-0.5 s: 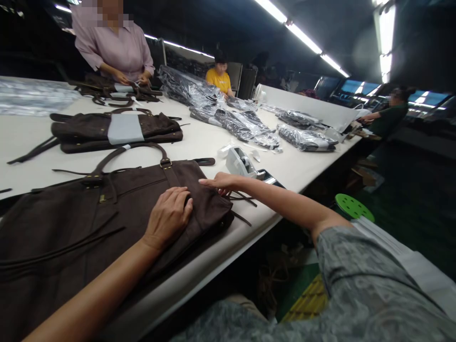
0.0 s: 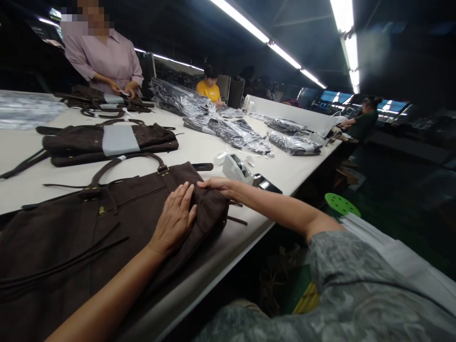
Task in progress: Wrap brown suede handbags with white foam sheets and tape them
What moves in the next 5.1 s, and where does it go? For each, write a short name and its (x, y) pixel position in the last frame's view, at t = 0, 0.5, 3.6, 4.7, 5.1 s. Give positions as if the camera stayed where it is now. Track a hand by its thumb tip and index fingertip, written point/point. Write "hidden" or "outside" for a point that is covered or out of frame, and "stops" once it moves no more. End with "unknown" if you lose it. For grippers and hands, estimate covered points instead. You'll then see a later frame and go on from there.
brown suede handbag: (121, 237) (144, 231) hidden (161, 219) (162, 212)
left hand: (197, 209)/(195, 190) (201, 215)/(207, 199) unknown
right hand: (195, 188)/(195, 194) (228, 201)/(226, 210) unknown

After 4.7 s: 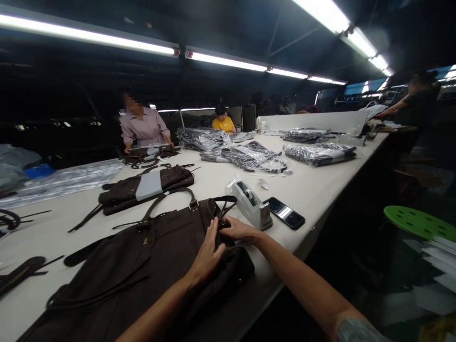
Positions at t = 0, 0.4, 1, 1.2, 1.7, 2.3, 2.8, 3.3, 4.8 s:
brown suede handbag: (160, 266) (161, 258) (163, 259) (159, 268) (165, 268) (164, 266) (163, 263) (161, 270) (173, 266)
left hand: (223, 244)/(218, 219) (223, 234)/(219, 216) (210, 234)/(205, 225) (211, 238)/(208, 226) (227, 242)/(224, 229) (239, 267)/(237, 246) (237, 267)/(238, 245) (238, 267)/(239, 248) (231, 273)/(231, 250)
right hand: (218, 232)/(217, 227) (213, 237)/(211, 228) (229, 254)/(234, 244) (226, 269)/(225, 261) (227, 280)/(223, 265) (229, 221)/(229, 220) (223, 208)/(219, 207) (214, 212)/(218, 216) (214, 225)/(220, 210)

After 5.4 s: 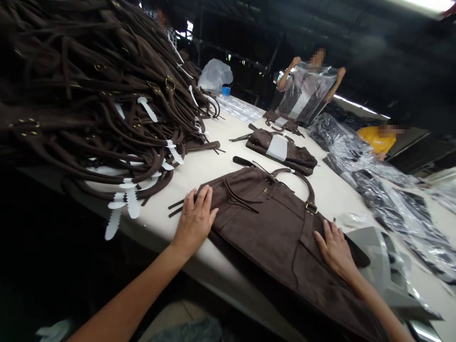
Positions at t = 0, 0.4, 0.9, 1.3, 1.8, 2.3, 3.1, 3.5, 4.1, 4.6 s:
brown suede handbag: (271, 228) (264, 229) (261, 227) (256, 227) (264, 229) (262, 231) (259, 230) (259, 228) (259, 232) (264, 229)
left hand: (214, 209)/(213, 190) (211, 212)/(215, 196) (210, 198)/(211, 198) (211, 197)/(204, 206) (205, 198)/(200, 206) (206, 197)/(201, 204) (204, 197)/(198, 206) (201, 197)/(197, 206) (203, 202)/(220, 194) (200, 201)/(215, 193)
right hand: (317, 235)/(325, 224) (307, 218)/(311, 206) (241, 188)/(229, 180) (248, 187)/(239, 185) (239, 174)/(241, 174) (244, 176)/(244, 179) (245, 177)/(238, 179) (232, 171)/(228, 169) (234, 168)/(234, 162) (316, 280)/(301, 259)

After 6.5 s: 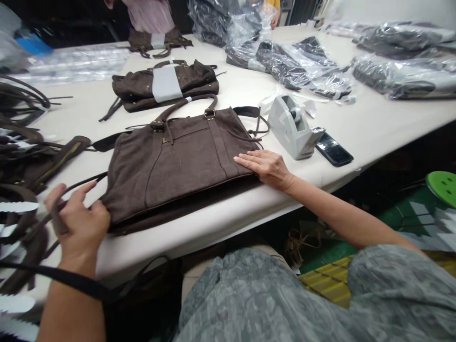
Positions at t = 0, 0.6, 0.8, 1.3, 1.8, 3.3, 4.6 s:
left hand: (100, 196)/(89, 180) (110, 216)/(138, 201) (107, 219)/(131, 199) (69, 229)/(68, 228) unknown
right hand: (253, 165)/(235, 161) (248, 190)/(239, 173) (231, 174)/(242, 175) (230, 176)/(219, 164) (230, 176)/(217, 167) (192, 164)/(195, 159) (183, 165)/(185, 169)

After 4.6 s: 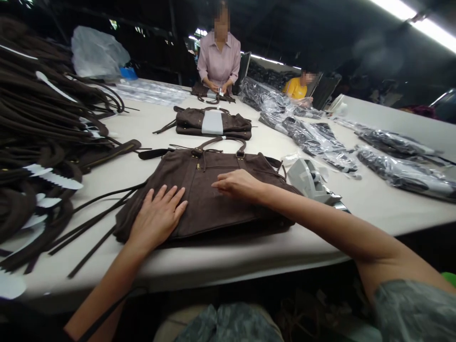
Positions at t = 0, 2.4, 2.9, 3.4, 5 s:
right hand: (220, 191)/(219, 195) outside/(385, 327) outside (335, 289)/(325, 289) unknown

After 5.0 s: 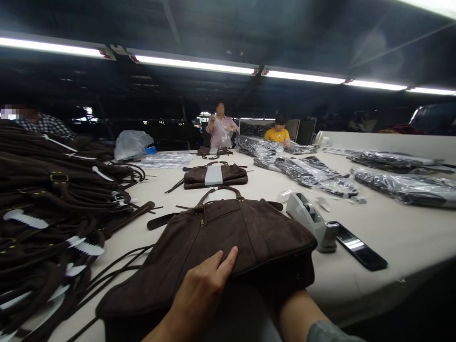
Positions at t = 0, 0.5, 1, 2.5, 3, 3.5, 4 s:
brown suede handbag: (217, 242) (214, 246) (215, 251) (209, 235) (210, 242) (215, 247) (216, 247)
white foam sheet: hidden hidden outside (265, 322) (266, 341) outside outside
left hand: (204, 274)/(234, 249) (208, 271)/(236, 242) (219, 283)/(239, 259) (204, 237)/(228, 213) (213, 246)/(236, 224) (221, 272)/(241, 250) (230, 280)/(244, 258)

